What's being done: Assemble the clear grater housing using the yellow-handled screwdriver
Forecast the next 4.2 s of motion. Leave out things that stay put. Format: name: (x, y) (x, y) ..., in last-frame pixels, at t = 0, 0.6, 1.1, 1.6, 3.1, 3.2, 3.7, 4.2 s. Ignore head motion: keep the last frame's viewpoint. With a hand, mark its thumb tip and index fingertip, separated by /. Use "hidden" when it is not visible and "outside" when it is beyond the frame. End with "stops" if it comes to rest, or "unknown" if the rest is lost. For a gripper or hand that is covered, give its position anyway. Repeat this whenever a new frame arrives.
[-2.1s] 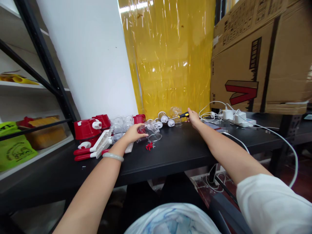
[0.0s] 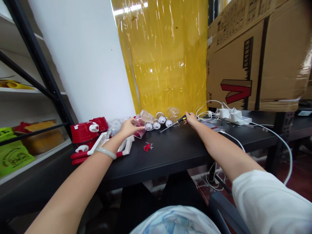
black and yellow screwdriver: (179, 121) (175, 129) (176, 130) (175, 131) hidden (169, 132) stops
clear plastic grater housing: (143, 123) (145, 127) (143, 129) (143, 129) (145, 127) (148, 122) (166, 104) (160, 112)
red grater base with white knob: (84, 132) (84, 132) (84, 132) (85, 133) (112, 127) (116, 127) (154, 130) (157, 133)
left hand: (145, 128)/(138, 125) (150, 130)/(142, 130) (140, 132)/(135, 132) (90, 131)/(71, 124) (118, 132)/(108, 119) (121, 132)/(112, 118) (158, 135)/(151, 122) (160, 138)/(154, 124)
right hand: (184, 111)/(185, 115) (178, 131)/(179, 127) (180, 133)/(178, 129) (177, 134)/(177, 129) (143, 124)/(147, 118) (147, 119)/(153, 112) (162, 113)/(172, 100) (160, 121)/(168, 104)

